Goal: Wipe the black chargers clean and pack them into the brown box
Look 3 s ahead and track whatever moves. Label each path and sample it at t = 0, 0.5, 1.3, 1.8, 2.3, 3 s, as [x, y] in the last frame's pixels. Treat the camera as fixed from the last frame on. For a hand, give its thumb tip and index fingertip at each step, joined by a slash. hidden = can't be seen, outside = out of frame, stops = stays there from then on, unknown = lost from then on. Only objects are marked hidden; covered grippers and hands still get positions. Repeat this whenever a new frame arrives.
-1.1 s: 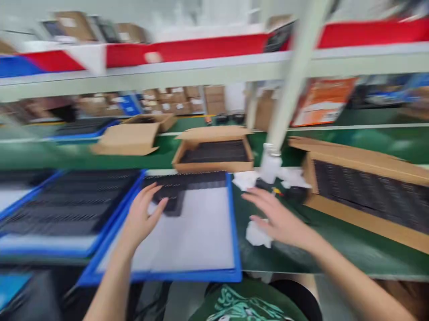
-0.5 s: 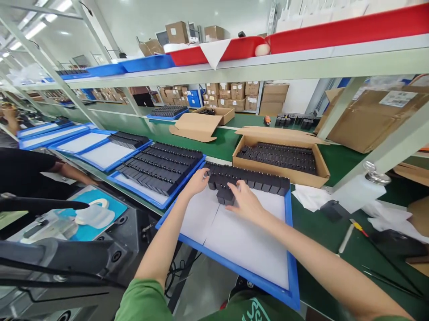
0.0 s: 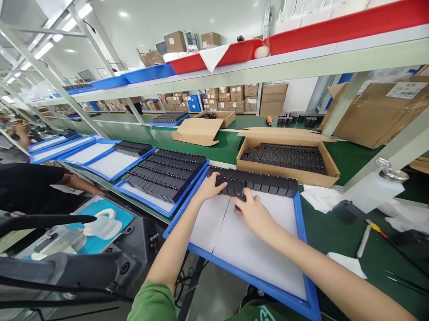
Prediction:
bunch of black chargers: [233, 189] [236, 189] [235, 188] [288, 230] [391, 311] [379, 314]
left hand: [225, 183]/[223, 177] [230, 190]/[229, 181] [247, 198]/[241, 181] outside/[386, 305] outside/[368, 265] [366, 305]/[379, 265]
right hand: [242, 206]/[234, 200] [245, 198]/[248, 183] [256, 199]/[258, 183] unknown

